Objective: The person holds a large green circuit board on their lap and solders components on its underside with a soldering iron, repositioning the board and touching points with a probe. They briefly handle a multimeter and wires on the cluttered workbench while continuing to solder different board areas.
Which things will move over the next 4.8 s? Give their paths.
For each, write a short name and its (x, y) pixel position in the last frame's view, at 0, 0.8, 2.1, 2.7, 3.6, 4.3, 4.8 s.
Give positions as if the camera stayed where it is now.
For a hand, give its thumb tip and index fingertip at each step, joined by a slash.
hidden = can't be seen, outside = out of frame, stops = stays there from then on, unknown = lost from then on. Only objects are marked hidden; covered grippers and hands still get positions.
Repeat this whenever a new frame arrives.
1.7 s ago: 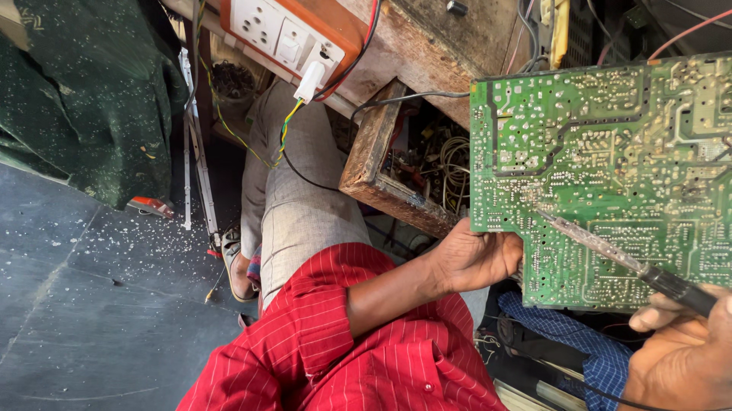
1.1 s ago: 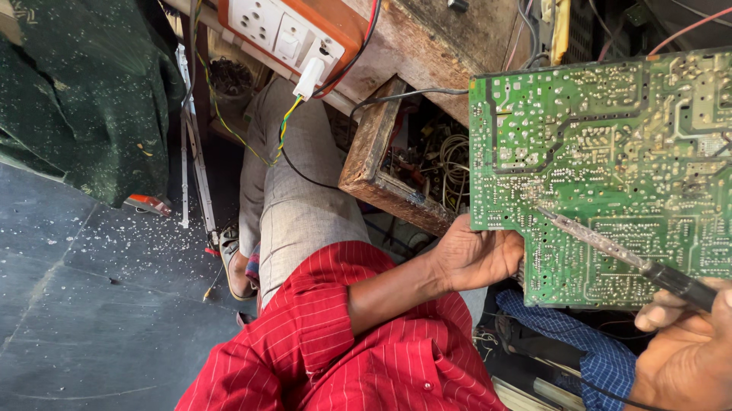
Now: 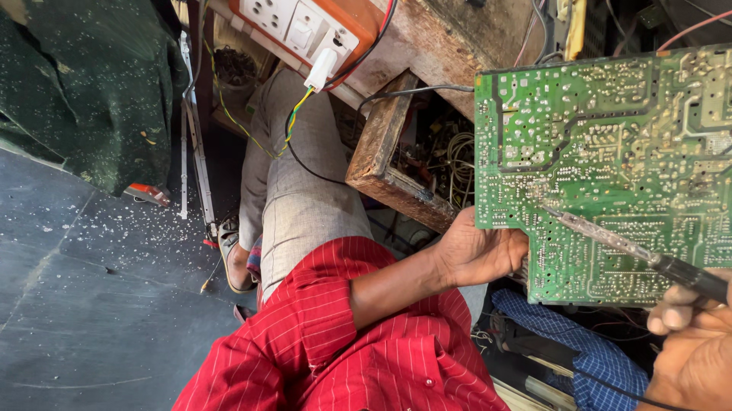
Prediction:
soldering iron: (654, 260) (655, 261) (649, 261) (630, 267) (649, 266) (638, 279) (634, 279)
right hand: (731, 309)/(694, 313) (731, 314)/(689, 312) (723, 312)/(686, 306) (706, 316)/(685, 306) (726, 321)/(694, 304) (714, 340)/(695, 322) (711, 340)/(685, 329)

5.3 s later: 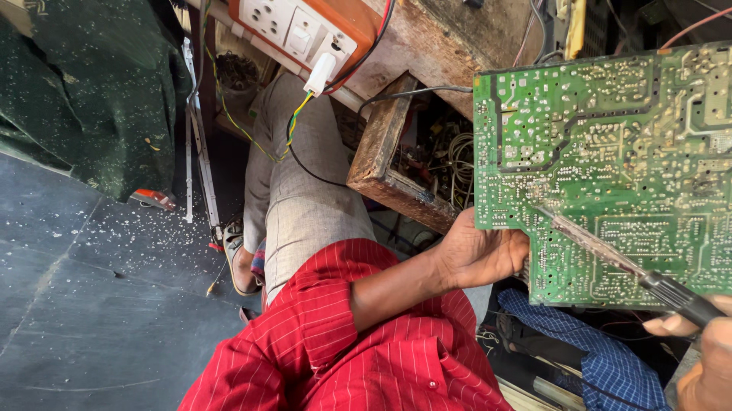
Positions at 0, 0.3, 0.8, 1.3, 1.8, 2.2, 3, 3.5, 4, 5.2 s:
soldering iron: (645, 277) (642, 278) (630, 275) (636, 274) (622, 272) (600, 288) (585, 274) (585, 269) (631, 270) (578, 246)
left hand: (506, 207)/(537, 220) (508, 205)/(538, 215) (508, 209)/(536, 217) (506, 211)/(533, 218) (499, 205)/(532, 214) (500, 210)/(530, 213) (502, 201)/(533, 212) (500, 208)/(523, 216) (503, 199)/(531, 212) (504, 198)/(540, 206)
right hand: (723, 339)/(681, 337) (714, 334)/(689, 325) (712, 329)/(676, 323) (716, 319)/(681, 308) (700, 318)/(666, 311) (663, 334)/(650, 325) (619, 331)/(627, 304) (613, 313)/(630, 288) (641, 305)/(650, 298) (619, 286)/(623, 270)

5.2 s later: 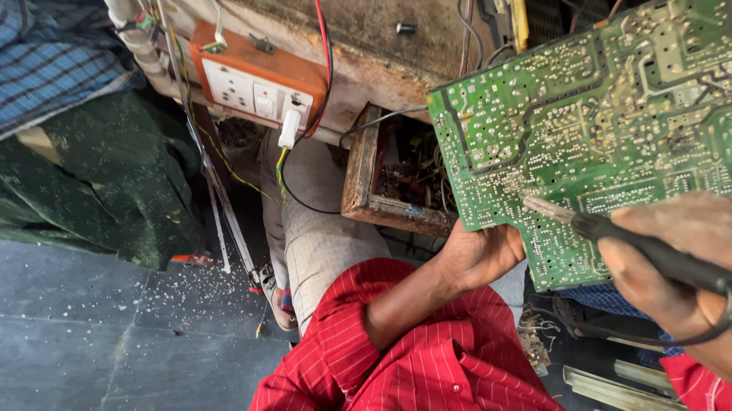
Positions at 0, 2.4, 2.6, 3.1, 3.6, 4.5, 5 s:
soldering iron: (580, 223) hidden (501, 212) (455, 160) (476, 168) (527, 234) (510, 238)
large green circuit board: (595, 150) (614, 148) stops
small brown electronic component: hidden hidden hidden (381, 200) (383, 169) (391, 169) (393, 169)
left hand: (497, 190)/(536, 189) (451, 233)/(450, 233) (442, 229)/(440, 229) (396, 199)/(391, 189) (411, 180)/(402, 160) (423, 187)/(413, 166) (423, 184)/(416, 164)
right hand: (631, 256)/(633, 238) (465, 256)/(467, 241) (491, 260)/(497, 241) (451, 221)/(448, 184) (460, 229)/(469, 196) (508, 271)/(521, 263) (498, 277)/(509, 267)

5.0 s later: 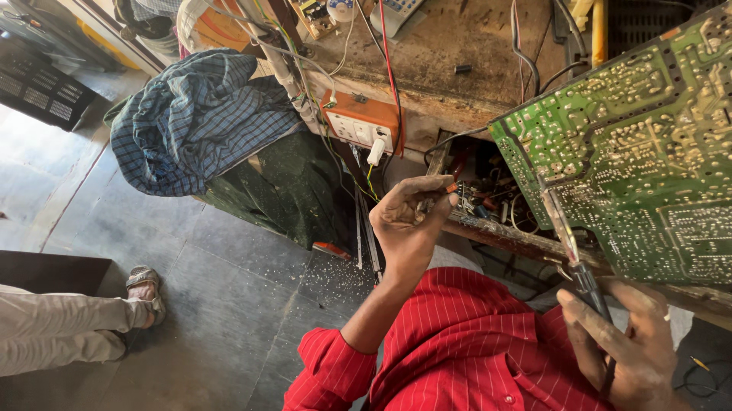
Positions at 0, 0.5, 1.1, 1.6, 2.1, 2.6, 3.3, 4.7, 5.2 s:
soldering iron: (578, 267) (569, 273) (574, 278) (497, 265) (391, 270) (422, 280) (415, 263) hidden hidden
small brown electronic component: (452, 187) hidden hidden (432, 83) stops
left hand: (452, 198)/(443, 179) (442, 185)/(443, 169) (445, 85)/(443, 73) (526, 346)/(519, 301) (435, 301)/(432, 283) (412, 306)/(414, 294) (412, 286)/(407, 275) unknown
right hand: (564, 311)/(565, 298) (561, 320)/(564, 303) (567, 322)/(568, 302) (512, 326)/(490, 289) (459, 289)/(448, 259) (533, 322)/(527, 286) (529, 323)/(515, 291) unknown

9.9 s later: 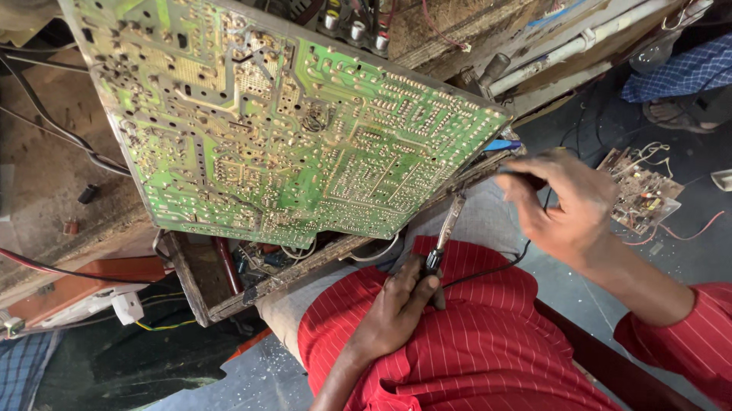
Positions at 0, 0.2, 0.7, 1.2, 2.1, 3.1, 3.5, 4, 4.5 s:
small dark scraping blade: (517, 176) (496, 179) (496, 183) (505, 171) (498, 174) (492, 184) (489, 185) (488, 185) (492, 180)
left hand: (433, 277)/(431, 283) (433, 278)/(429, 281) (431, 276)/(437, 279) (427, 267)/(438, 275) (417, 255)/(434, 257) (418, 256)/(435, 259) stops
right hand: (497, 182)/(505, 171) (483, 177)/(492, 167) (482, 191)/(489, 185) (488, 172)/(489, 165) (487, 172)/(489, 164) (478, 188)/(485, 174) stops

